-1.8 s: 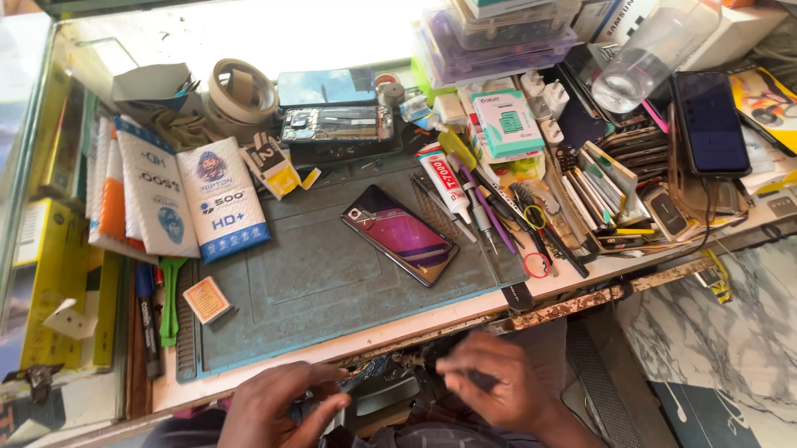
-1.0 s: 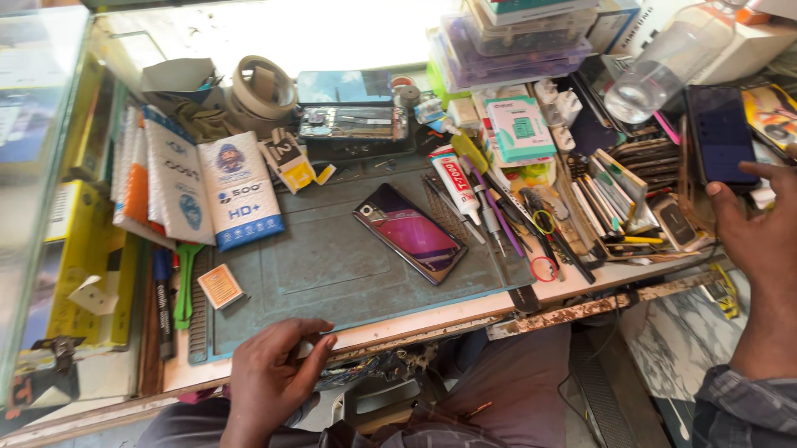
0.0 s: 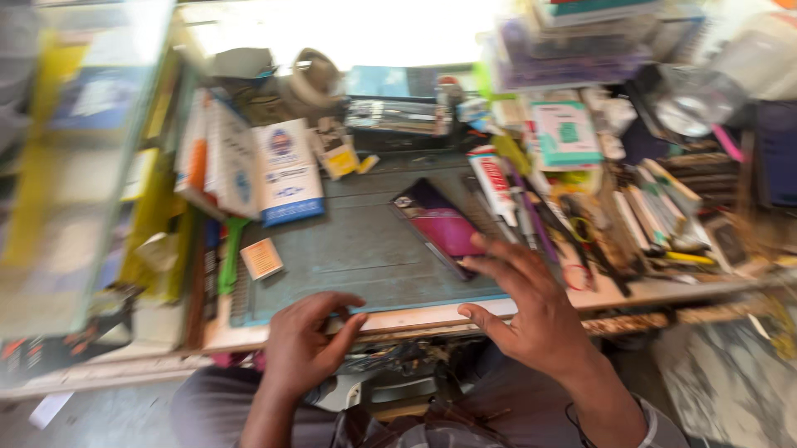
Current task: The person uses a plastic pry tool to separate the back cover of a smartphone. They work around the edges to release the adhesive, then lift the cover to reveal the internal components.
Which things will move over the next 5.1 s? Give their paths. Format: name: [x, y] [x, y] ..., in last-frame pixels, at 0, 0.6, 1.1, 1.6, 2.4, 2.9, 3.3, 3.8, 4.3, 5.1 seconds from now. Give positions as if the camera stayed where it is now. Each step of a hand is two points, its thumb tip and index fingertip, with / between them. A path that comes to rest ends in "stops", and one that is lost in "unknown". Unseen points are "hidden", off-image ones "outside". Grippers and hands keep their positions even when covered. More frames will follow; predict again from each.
purple smartphone: [438, 228] [443, 224] [405, 249] [399, 249] [396, 249] [398, 251] [398, 252] [396, 246] [438, 238] [428, 258]
left hand: [362, 317]/[357, 304] [366, 319]/[358, 305] [413, 289]/[380, 252] [409, 272]/[354, 207] [397, 263]/[370, 212] [407, 269]/[360, 207] [412, 273]/[357, 207] [416, 270]/[360, 207] [394, 243]/[392, 201] [434, 299]/[425, 223]
right hand: [466, 312]/[474, 260] [446, 266]/[475, 194] [434, 287]/[429, 241] [420, 292]/[410, 254] [422, 307]/[405, 261] [430, 307]/[412, 270] [432, 305]/[416, 270] [433, 301]/[422, 268] [468, 275]/[462, 237] [476, 260]/[461, 236]

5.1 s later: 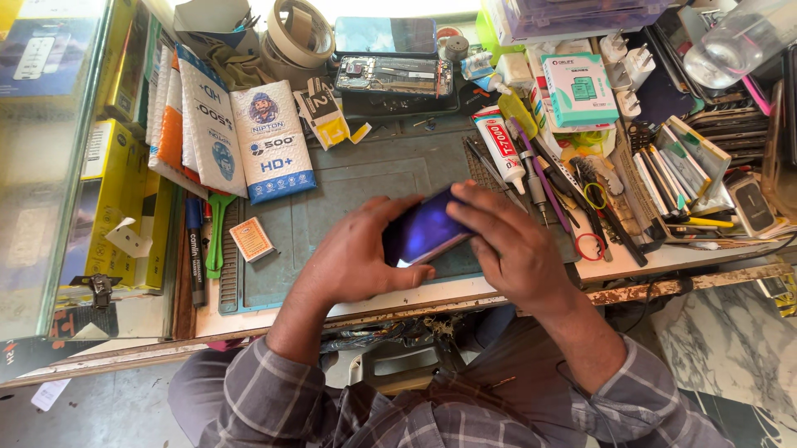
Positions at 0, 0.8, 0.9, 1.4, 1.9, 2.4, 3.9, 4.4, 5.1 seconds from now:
purple smartphone: [421, 231] [405, 229] [404, 230] [404, 227] [401, 222] [401, 221] [407, 219] [430, 219] [441, 215]
dark plastic pry card with orange logo: hidden hidden hidden hidden [524, 165] [467, 239] [477, 224] [496, 234] [504, 223]
left hand: [428, 278]/[416, 194] [414, 268]/[400, 186] [413, 270]/[400, 187] [411, 268]/[395, 187] [408, 267]/[389, 185] [416, 266]/[381, 184] [422, 256]/[390, 186] [442, 261]/[411, 185] [457, 252]/[422, 196]
right hand: [473, 234]/[456, 208] [461, 126]/[472, 100] [460, 128]/[476, 104] [472, 109]/[483, 103] [547, 155]/[566, 141] [468, 222]/[468, 210] [465, 223]/[464, 216] [478, 234]/[478, 224] [497, 214]/[494, 210]

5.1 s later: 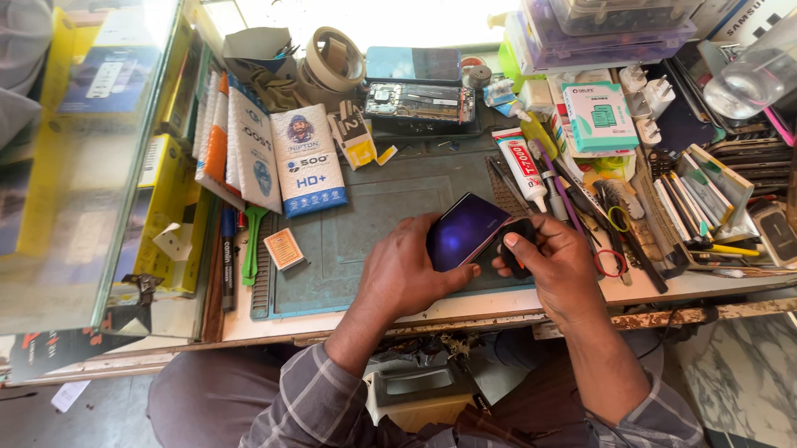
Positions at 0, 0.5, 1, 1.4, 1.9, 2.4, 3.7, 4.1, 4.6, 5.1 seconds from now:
dark plastic pry card with orange logo: [518, 246] [520, 253] [517, 255] [516, 256] [514, 255] [519, 250] [506, 257] [509, 252] [504, 257] [493, 258]
left hand: [472, 273]/[439, 218] [470, 269]/[438, 213] [470, 272]/[439, 213] [470, 272]/[436, 211] [471, 269]/[433, 208] [475, 276]/[435, 204] [469, 271]/[432, 206] [461, 288]/[430, 192] [456, 282]/[430, 196] [460, 277]/[428, 195]
right hand: [511, 238]/[509, 234] [513, 235]/[511, 236] [510, 231]/[508, 236] [507, 231]/[509, 238] [505, 231]/[505, 238] [514, 222]/[512, 228] [501, 236]/[491, 243] [505, 234]/[493, 243] [496, 239]/[489, 252] [485, 244]/[480, 257]

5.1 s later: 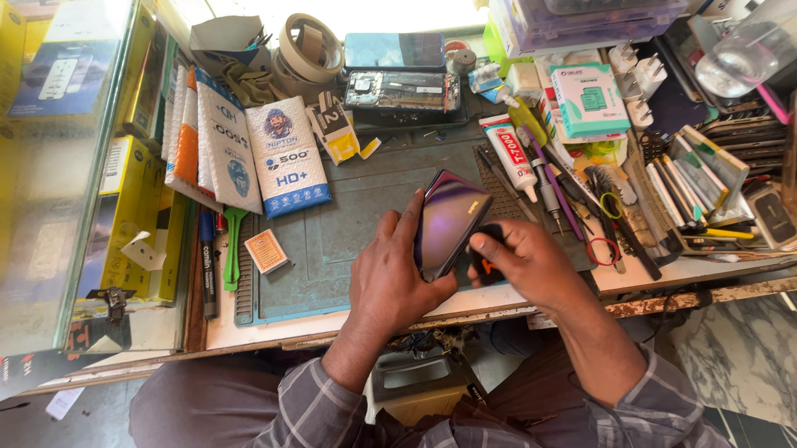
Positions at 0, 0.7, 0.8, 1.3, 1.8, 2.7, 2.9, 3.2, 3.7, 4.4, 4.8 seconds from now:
purple smartphone: [447, 228] [449, 232] [447, 232] [433, 227] [434, 230] [432, 237] [429, 237] [429, 242] stops
dark plastic pry card with orange logo: [484, 254] [509, 237] [509, 237] [500, 245] [503, 246] [503, 260] [499, 253] [498, 253] [491, 249] [488, 226] [488, 226]
clear spray bottle: [746, 56] [746, 56] [746, 56] [746, 56] [746, 56] [746, 56] [746, 56] [746, 56] [746, 56] [746, 56] [767, 40]
left hand: [451, 275]/[415, 190] [444, 287]/[420, 191] [439, 286]/[419, 191] [438, 268]/[414, 200] [454, 264]/[429, 198] [448, 272]/[430, 204] [446, 272]/[433, 206] [447, 273]/[434, 214] [445, 282]/[437, 220] [443, 282]/[437, 214] [439, 277]/[433, 213]
right hand: [476, 239]/[471, 253] [504, 213]/[496, 227] [503, 215]/[494, 226] [491, 228]/[487, 245] [488, 231]/[490, 250] [484, 242]/[487, 257] [482, 242]/[482, 254] [478, 240]/[480, 254] [471, 235]/[473, 250] [564, 184]/[584, 158] [754, 14]/outside

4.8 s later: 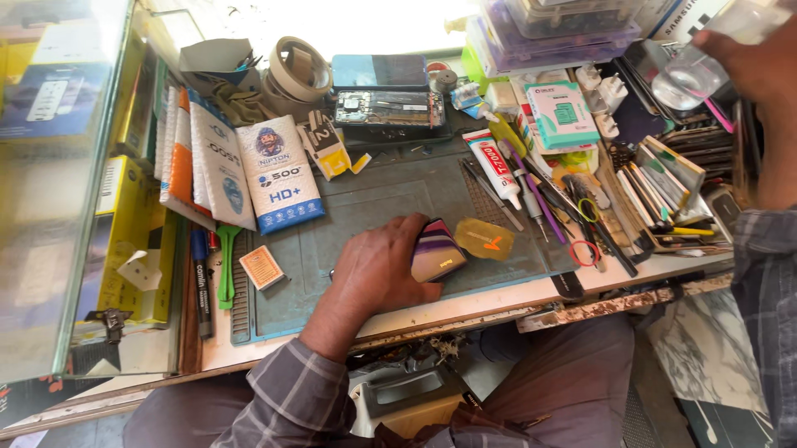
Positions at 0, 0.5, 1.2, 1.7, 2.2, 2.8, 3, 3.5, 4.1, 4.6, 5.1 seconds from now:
dark plastic pry card with orange logo: [484, 239] [484, 239] [484, 239] [484, 239] [484, 239] [484, 239] [484, 239] [484, 239] [477, 240] [487, 240] [490, 257]
clear spray bottle: [712, 60] [609, 226] [519, 322] [525, 322] [681, 190] [696, 96] [701, 66] stops
right hand: [699, 38]/[749, 32] [582, 246]/[621, 133] [475, 319]/[479, 216] [478, 317]/[486, 214] [634, 193]/[713, 133] unknown

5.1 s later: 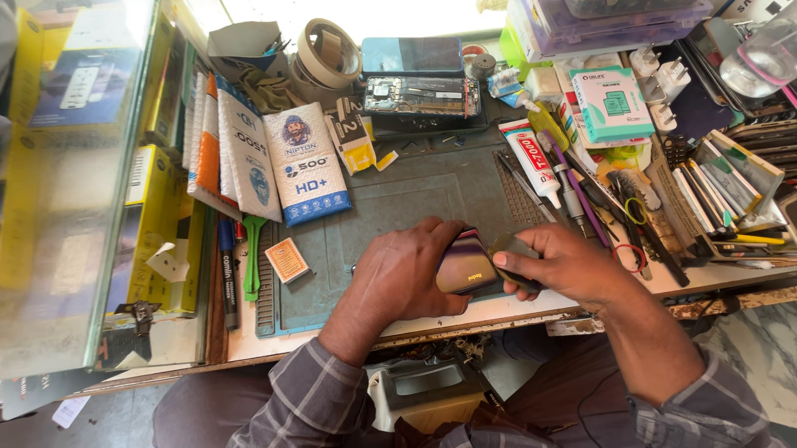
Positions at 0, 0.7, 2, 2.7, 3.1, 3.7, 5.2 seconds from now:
purple smartphone: [450, 264] [450, 265] [459, 268] [452, 269] [451, 267] [453, 270] [476, 257]
dark plastic pry card with orange logo: [518, 264] [509, 253] [504, 243] [499, 240] [496, 233] [497, 229] [551, 283]
left hand: [462, 302]/[461, 229] [461, 300]/[460, 231] [465, 304]/[466, 233] [466, 307]/[460, 238] [464, 308]/[458, 235] [464, 309]/[461, 239] [520, 303]/[464, 227]
right hand: [499, 258]/[503, 275] [490, 246]/[502, 265] [484, 231]/[488, 249] [481, 229]/[491, 247] [475, 226]/[483, 238] [474, 225]/[488, 238] [542, 265]/[526, 269]

